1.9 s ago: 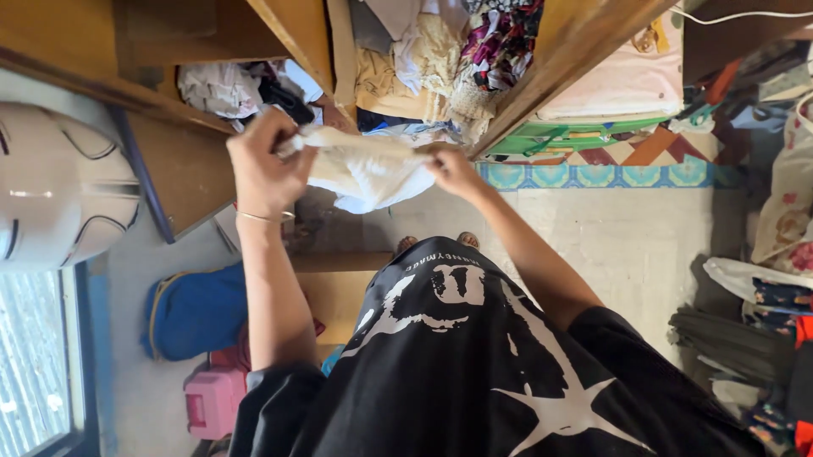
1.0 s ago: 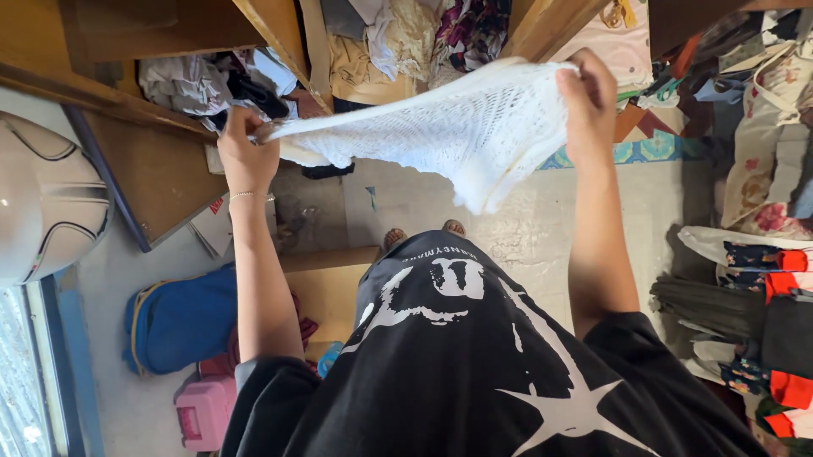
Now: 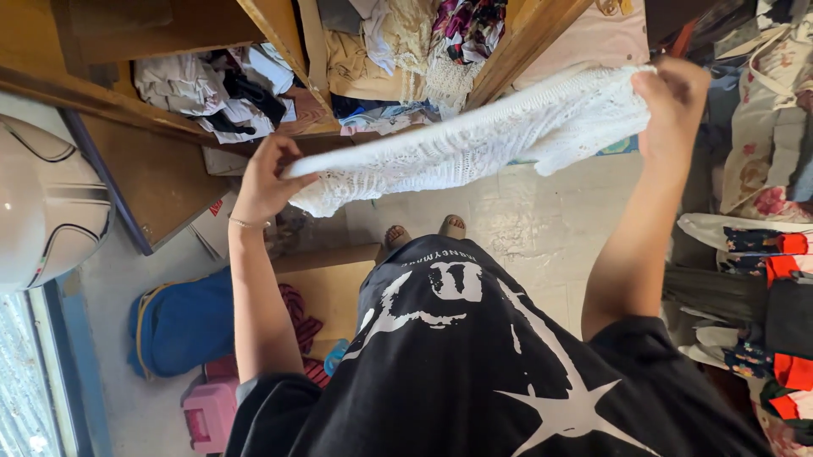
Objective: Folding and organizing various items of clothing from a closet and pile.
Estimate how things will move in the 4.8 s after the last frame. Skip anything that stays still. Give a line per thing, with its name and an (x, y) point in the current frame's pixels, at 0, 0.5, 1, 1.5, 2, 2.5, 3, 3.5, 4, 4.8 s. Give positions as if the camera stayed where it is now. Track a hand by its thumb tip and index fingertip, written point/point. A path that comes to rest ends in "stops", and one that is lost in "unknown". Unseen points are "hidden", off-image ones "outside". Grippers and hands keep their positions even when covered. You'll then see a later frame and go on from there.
white crochet knit top: (470, 142) (450, 186) (479, 187) (487, 250) (460, 196) (445, 172) (545, 185) outside (784, 281) outside
left hand: (316, 179)/(300, 155) (293, 173)/(294, 163) (359, 209)/(350, 196) (343, 274)/(354, 289) (441, 179)/(475, 172) (423, 165)/(445, 148) (476, 174)/(486, 161) (681, 179)/(691, 170) (687, 225)/(679, 224) outside
right hand: (640, 82)/(660, 70) (581, 197)/(596, 194) (630, 129)/(621, 132) (705, 191)/(680, 203) (441, 151)/(441, 105) (472, 191)/(470, 167) (562, 197)/(569, 174) outside (719, 285)/(702, 269) outside

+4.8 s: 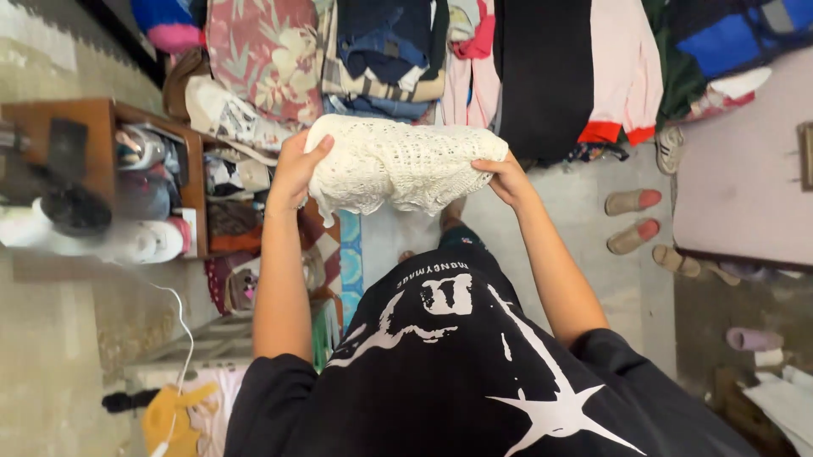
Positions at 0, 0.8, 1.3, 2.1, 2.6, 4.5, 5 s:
white crochet knit top: (404, 163) outside (392, 4) (425, 104) hidden hidden hidden
left hand: (332, 137)/(337, 128) (327, 54)/(330, 61) (319, 108)/(321, 109) (432, 382)/(428, 370) outside unknown
right hand: (474, 161)/(468, 138) (455, 53)/(460, 46) (442, 83)/(435, 64) (404, 327)/(394, 336) outside outside outside

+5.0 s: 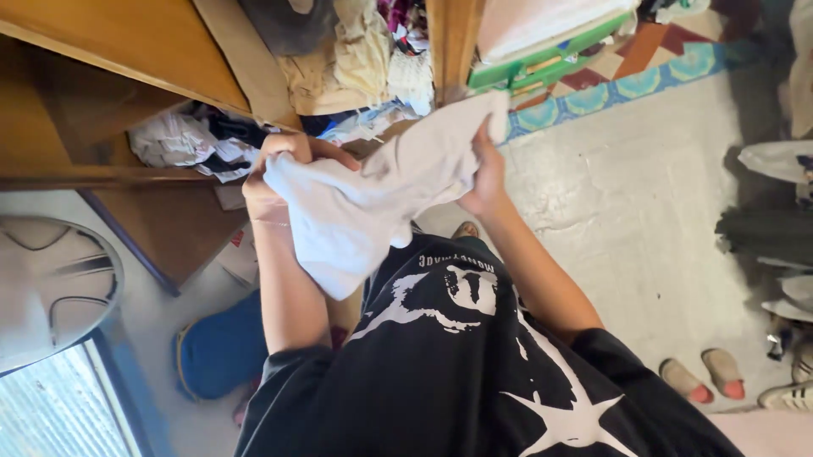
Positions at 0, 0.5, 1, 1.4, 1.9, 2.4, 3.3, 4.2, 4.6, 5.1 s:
plain white garment: (375, 190) (582, 166) (601, 106) (577, 58) (505, 110) (652, 205) (512, 150) (579, 147) (705, 203) (727, 247)
left hand: (299, 185)/(308, 157) (472, 149)/(491, 140) (429, 137)/(433, 110) (372, 97)/(355, 79) (488, 169)/(540, 87) (499, 150)/(519, 134) (434, 124)/(461, 156) (485, 121)/(511, 107) (554, 117)/(566, 119) (652, 166)/(642, 172)
right hand: (483, 126)/(454, 112) (543, 170)/(531, 116) (673, 142)/(688, 101) (655, 105)/(685, 78) (542, 143)/(548, 105) (699, 178)/(730, 171) (549, 206)/(512, 187) (594, 221)/(624, 201) (679, 270)/(690, 261) (688, 273)/(638, 243)

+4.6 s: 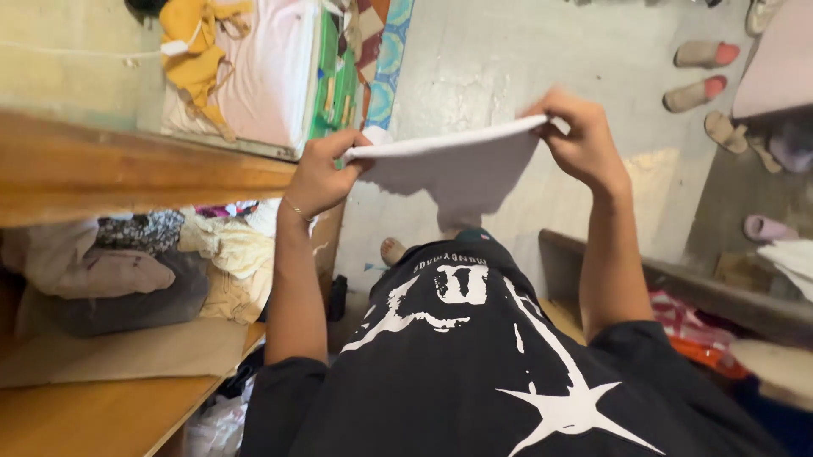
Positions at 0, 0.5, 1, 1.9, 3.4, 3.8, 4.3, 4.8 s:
plain white garment: (451, 163) (547, 71) outside outside outside hidden hidden hidden
left hand: (360, 157)/(366, 150) (457, 71)/(460, 76) (519, 14)/(510, 12) outside (640, 16)/(632, 13) (602, 102)/(596, 100) (482, 241)/(479, 238) (373, 294)/(371, 288)
right hand: (545, 120)/(539, 112) (571, 79)/(524, 103) (600, 31)/(600, 29) outside outside (552, 47)/(527, 66) (411, 198)/(397, 213) (310, 256)/(296, 262)

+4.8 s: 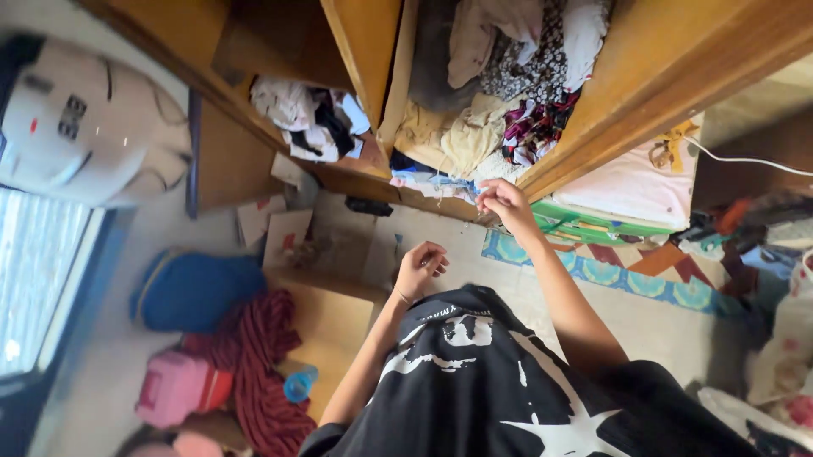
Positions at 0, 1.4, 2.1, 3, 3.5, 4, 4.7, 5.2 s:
white garment with pink print: (489, 30) outside (412, 98) (680, 328) outside outside outside outside
left hand: (439, 256)/(444, 254) (411, 162)/(415, 164) (402, 131)/(420, 122) (613, 314)/(634, 272) (671, 347)/(705, 356) (783, 357)/(800, 371) (783, 317)/(788, 324) outside
right hand: (488, 203)/(481, 189) (528, 18)/outside (463, 213)/(460, 188) (608, 337)/(626, 318) outside outside outside (685, 375)/(741, 417)

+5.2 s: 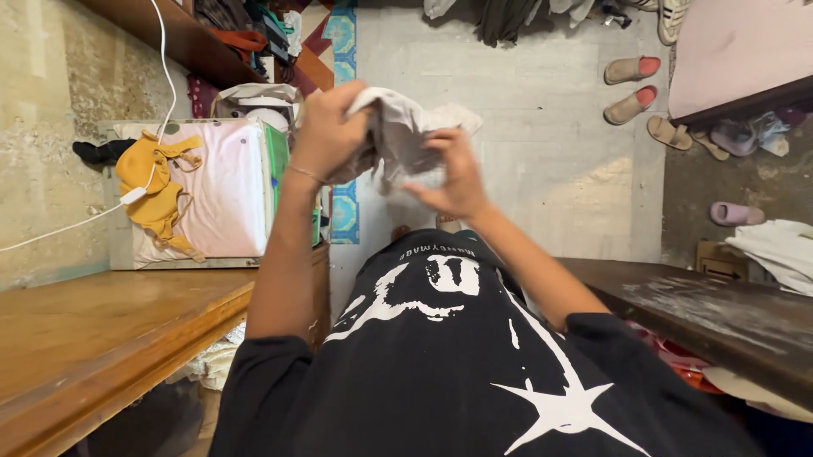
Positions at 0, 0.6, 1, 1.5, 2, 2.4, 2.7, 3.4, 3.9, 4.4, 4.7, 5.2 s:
white garment with pink print: (396, 133) (363, 163) (401, 141) (437, 107) (445, 219) (439, 148) (442, 220) (455, 137) outside outside outside outside
left hand: (363, 104)/(372, 100) (361, 123)/(358, 120) (271, 138)/(290, 121) (293, 159)/(315, 155) (378, 201)/(383, 197) (372, 186)/(358, 182) (379, 237)/(363, 230) (401, 133)/(389, 128) outside outside outside outside
right hand: (410, 180)/(433, 139) (384, 188)/(385, 164) (520, 102)/(505, 81) (674, 117)/(648, 99) (531, 184)/(507, 182) (508, 190)/(520, 170) (501, 238)/(519, 227) (510, 131)/(508, 127) outside outside outside outside

